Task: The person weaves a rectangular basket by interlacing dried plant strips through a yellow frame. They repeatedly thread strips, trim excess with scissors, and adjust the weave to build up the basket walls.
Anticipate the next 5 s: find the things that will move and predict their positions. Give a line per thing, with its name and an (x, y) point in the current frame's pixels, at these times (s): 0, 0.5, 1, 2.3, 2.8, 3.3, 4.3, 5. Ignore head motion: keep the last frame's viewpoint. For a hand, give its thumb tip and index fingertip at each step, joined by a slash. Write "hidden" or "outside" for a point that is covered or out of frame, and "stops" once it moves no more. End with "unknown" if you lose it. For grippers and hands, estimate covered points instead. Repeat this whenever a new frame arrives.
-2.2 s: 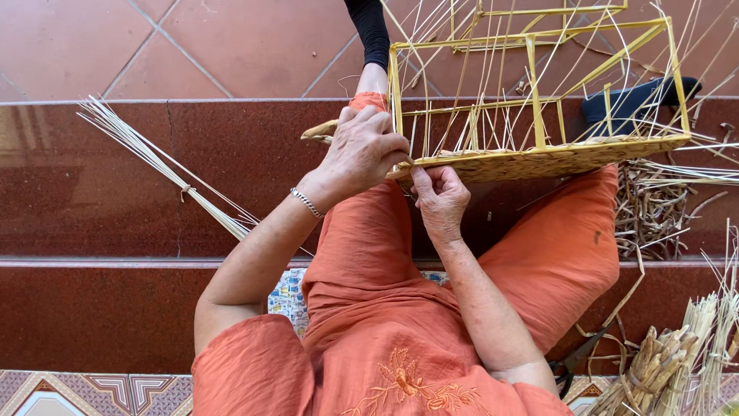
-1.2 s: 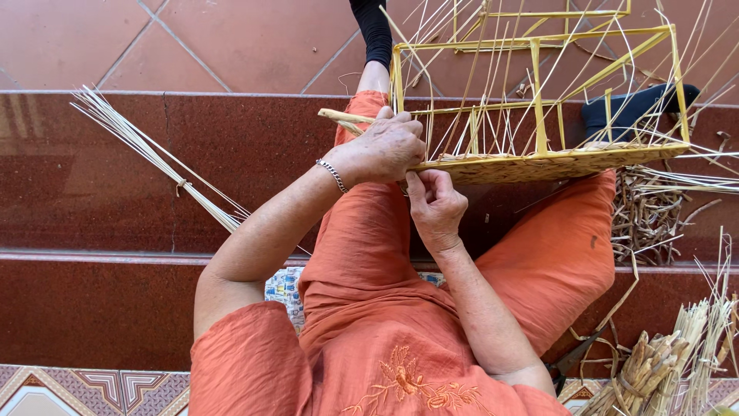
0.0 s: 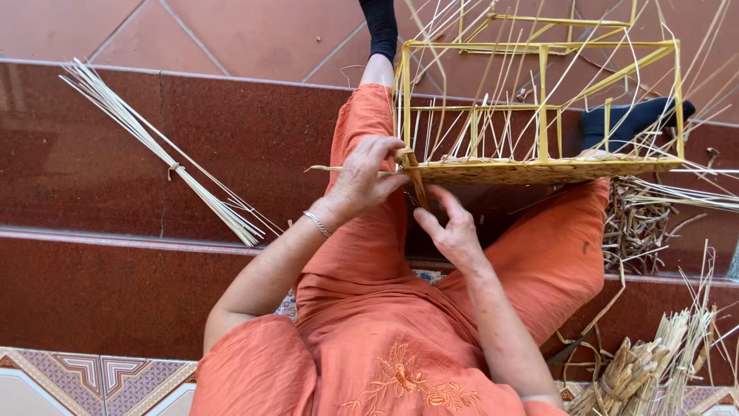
flat dried plant strip: (419, 191) (418, 203) (464, 223) (417, 244) (442, 240) (377, 206) (426, 212) (427, 209)
left hand: (406, 177)/(403, 142) (400, 175)/(404, 152) (392, 177)/(399, 153) (407, 217)/(401, 201) (389, 219)/(392, 207) (400, 164)/(408, 156) (416, 163)/(419, 154) (418, 173)/(419, 161)
right hand: (418, 215)/(427, 192) (421, 225)/(428, 236) (509, 247)/(501, 239) (421, 257)/(426, 226) (471, 252)/(453, 262) (433, 204)/(431, 191) (425, 203)/(427, 178) (424, 184)/(432, 180)

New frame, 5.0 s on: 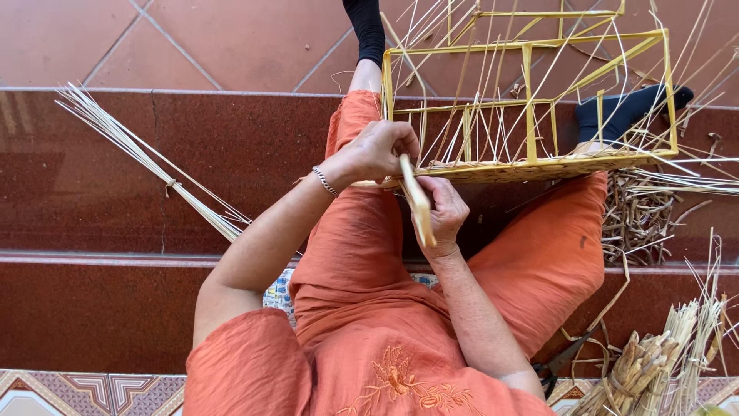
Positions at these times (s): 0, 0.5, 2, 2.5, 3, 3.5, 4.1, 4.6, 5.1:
flat dried plant strip: (418, 205) (403, 165) (442, 211) (434, 238) (416, 200) (426, 213) (486, 219) (434, 208) (436, 204)
left hand: (408, 169)/(408, 156) (413, 160)/(412, 157) (392, 182)/(400, 172) (410, 206)/(415, 202) (416, 209)/(417, 210) (409, 215)/(401, 213) (401, 155)/(412, 145) (418, 171)/(427, 158) (416, 169)/(415, 157)
right hand: (414, 180)/(421, 175) (429, 200)/(435, 204) (448, 217)/(447, 225) (433, 230)/(431, 233) (425, 208)/(429, 211) (429, 223)/(434, 213) (536, 246)/(520, 235) (450, 203)/(427, 217) (423, 197)/(425, 180)

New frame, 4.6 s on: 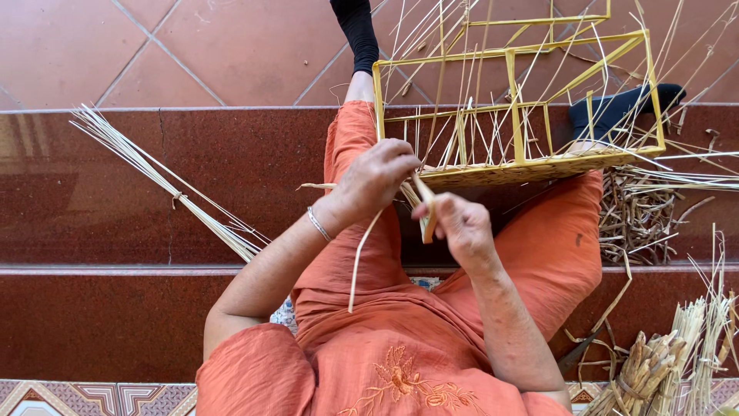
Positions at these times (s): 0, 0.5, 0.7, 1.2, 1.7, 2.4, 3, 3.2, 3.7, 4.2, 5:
flat dried plant strip: (428, 208) (431, 205) (428, 205) (426, 203) (408, 193) (429, 209) (425, 190) (430, 192) (456, 212) (435, 232) (412, 224)
left hand: (412, 173)/(419, 159) (411, 173)/(410, 161) (410, 170)/(409, 161) (412, 170)/(407, 162) (410, 172)/(416, 166) (392, 176)/(418, 168) (399, 197)/(404, 178) (402, 193)/(408, 172) (403, 191)/(408, 176) (416, 204)/(418, 199) (390, 214)/(385, 213)
right hand: (443, 202)/(421, 217) (418, 198)/(418, 181) (417, 199)/(418, 182) (420, 203)/(416, 179) (411, 185)/(415, 184) (439, 239)/(444, 237) (422, 194)/(425, 193) (435, 191)/(440, 192) (468, 213)/(464, 207) (435, 225)/(434, 222) (450, 200)/(449, 197)

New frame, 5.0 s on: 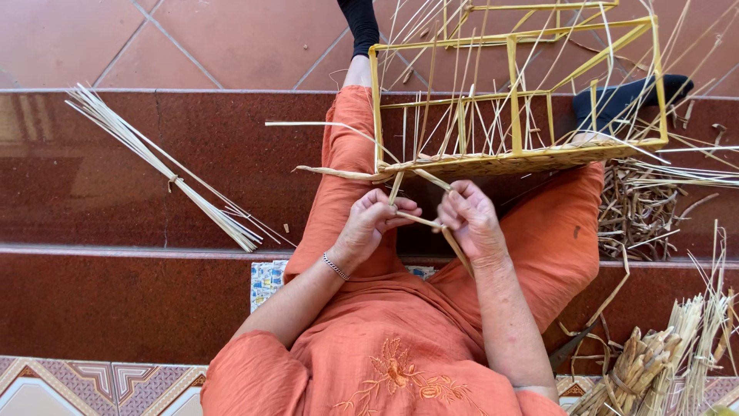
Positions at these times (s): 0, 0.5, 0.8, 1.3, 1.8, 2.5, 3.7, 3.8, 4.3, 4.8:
flat dried plant strip: (413, 217) (382, 208) (386, 226) (448, 212) (412, 182) (422, 177) (431, 189) (429, 189) (469, 196) (451, 190)
left hand: (390, 208)/(385, 206) (381, 227)/(382, 250) (382, 263)/(385, 286) (412, 270)/(413, 272) (395, 159)/(394, 122) (409, 135)/(411, 128) (425, 170)/(427, 160) (422, 172)/(425, 165) (403, 165)/(424, 171) (424, 170)/(424, 162)
right hand: (452, 194)/(451, 190) (460, 190)/(466, 176) (474, 183)/(475, 170) (455, 225)/(454, 209) (418, 199)/(414, 218) (447, 179)/(448, 173) (429, 180)/(437, 176) (433, 180)/(440, 181) (515, 216)/(519, 217) (441, 181)/(450, 184)

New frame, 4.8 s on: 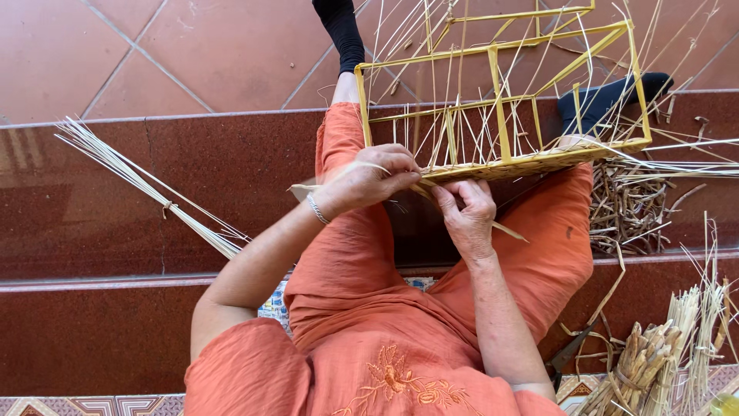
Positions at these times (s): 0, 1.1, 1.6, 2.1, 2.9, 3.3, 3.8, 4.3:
flat dried plant strip: (445, 199) (435, 179) (438, 179) (429, 180) (442, 164) (429, 207) (427, 192) (415, 195)
left hand: (417, 180)/(417, 172) (421, 171)/(415, 121) (414, 173)/(426, 162) (422, 175)/(419, 163) (419, 177)/(424, 166) (408, 173)/(421, 172) (409, 196)/(423, 173) (410, 184)/(405, 181)
right hand: (435, 191)/(443, 193) (447, 200)/(449, 222) (455, 183)/(439, 196) (435, 194)/(436, 182) (425, 185)/(430, 184) (441, 234)/(444, 232) (432, 194)/(430, 190) (411, 198)/(416, 196)

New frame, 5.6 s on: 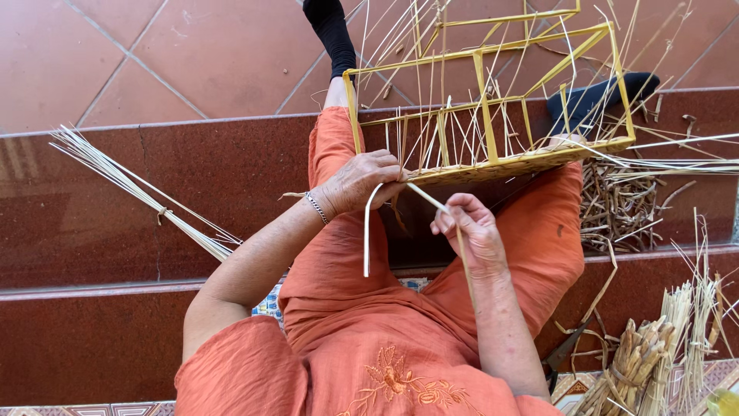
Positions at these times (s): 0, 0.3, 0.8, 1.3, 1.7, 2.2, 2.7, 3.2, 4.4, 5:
flat dried plant strip: (439, 206) (452, 197) (423, 196) (414, 181) (420, 178) (429, 175) (425, 197) (417, 189) (417, 175) (422, 163)
left hand: (403, 187)/(403, 181) (373, 190)/(404, 162) (414, 175)/(422, 166) (412, 168)/(408, 158) (413, 173)/(412, 162) (414, 179)/(416, 171) (403, 172)/(414, 169) (409, 191)/(409, 175) (405, 167)/(414, 153) (436, 169)/(429, 154)
right hand: (453, 207)/(449, 201) (486, 205)/(476, 199) (441, 188)/(437, 201) (421, 192)/(424, 184) (417, 188)/(426, 184) (415, 189)/(424, 185) (436, 222)/(438, 219) (415, 199)/(416, 197) (418, 187)/(419, 199) (433, 183)/(438, 191)

